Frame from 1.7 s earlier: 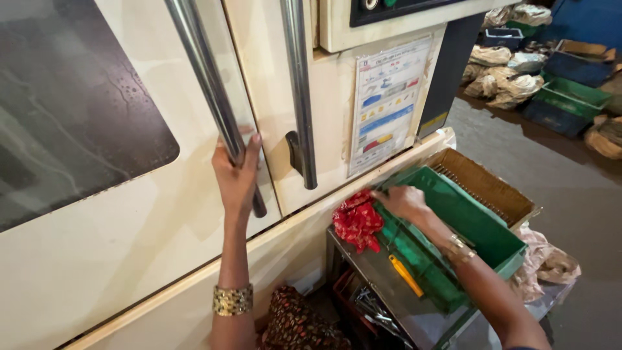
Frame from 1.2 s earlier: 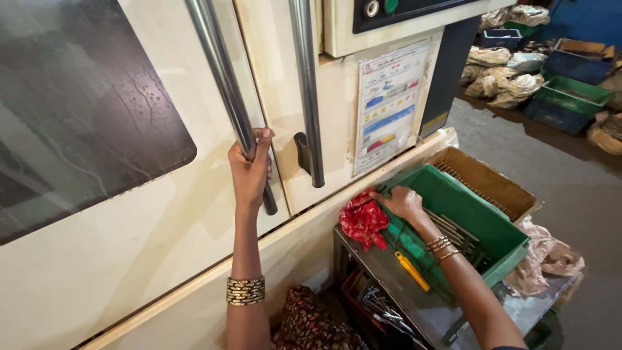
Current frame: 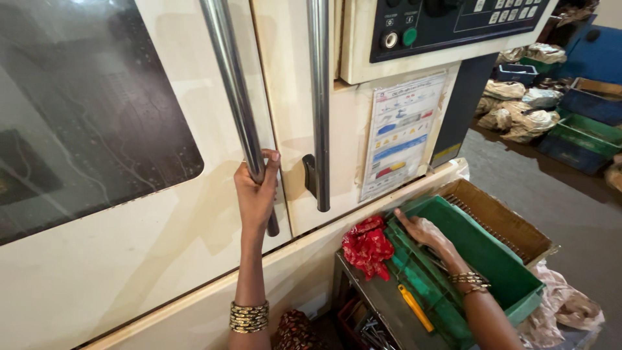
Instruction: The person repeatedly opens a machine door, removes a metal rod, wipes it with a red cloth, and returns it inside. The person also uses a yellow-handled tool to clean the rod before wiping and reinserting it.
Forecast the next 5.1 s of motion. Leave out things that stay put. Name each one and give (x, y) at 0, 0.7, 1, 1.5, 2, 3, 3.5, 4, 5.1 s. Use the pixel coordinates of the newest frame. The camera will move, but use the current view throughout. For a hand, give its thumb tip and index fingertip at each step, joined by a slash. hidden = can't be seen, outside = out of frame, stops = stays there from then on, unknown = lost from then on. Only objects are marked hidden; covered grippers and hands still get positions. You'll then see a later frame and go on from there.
cream sliding machine door with window: (134, 185) (132, 184) (122, 185) (123, 182) (123, 183) (124, 182) (120, 181) (119, 183) (125, 182)
right hand: (398, 212)/(411, 233) (399, 213)/(409, 232) (398, 211)/(407, 229) (399, 214)/(409, 236) (398, 217)/(405, 228) (398, 214)/(407, 230) (399, 212)/(407, 227) (416, 194)/(420, 214) (303, 140)/(312, 160)

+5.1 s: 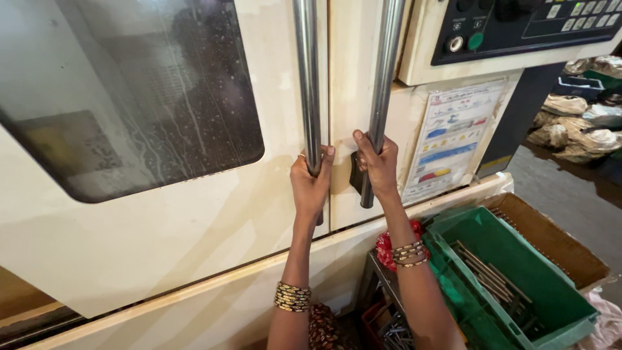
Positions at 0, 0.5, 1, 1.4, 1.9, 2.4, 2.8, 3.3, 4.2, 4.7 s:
cream sliding machine door with window: (197, 158) (201, 160) (198, 164) (200, 163) (200, 162) (202, 162) (202, 162) (200, 163) (200, 163) (181, 165)
left hand: (332, 149)/(330, 156) (332, 148)/(330, 153) (332, 148)/(331, 152) (332, 148)/(330, 152) (331, 148)/(328, 153) (330, 147)/(328, 153) (330, 147)/(328, 153) (330, 144)/(326, 162) (331, 142)/(323, 170) (309, 144)/(308, 168)

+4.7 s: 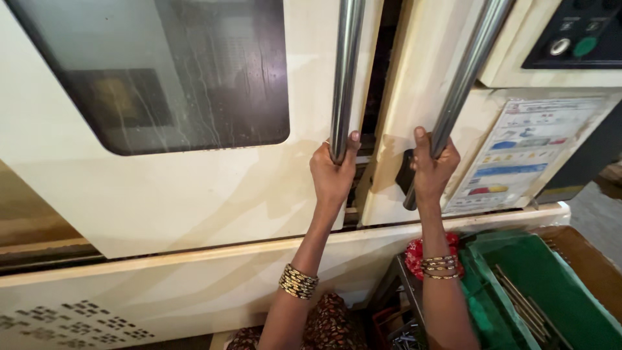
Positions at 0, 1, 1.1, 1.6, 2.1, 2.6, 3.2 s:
cream sliding machine door with window: (224, 131) (232, 132) (233, 131) (229, 132) (202, 132) (178, 134) (140, 139)
left hand: (357, 134)/(349, 159) (368, 132)/(359, 159) (368, 131)/(359, 160) (365, 131)/(355, 161) (340, 130)/(333, 159) (312, 134)/(310, 160) (271, 133)/(267, 164)
right hand: (420, 131)/(421, 144) (421, 129)/(422, 142) (422, 129)/(422, 142) (421, 129)/(422, 142) (427, 129)/(430, 141) (436, 133)/(431, 143) (444, 135)/(430, 145)

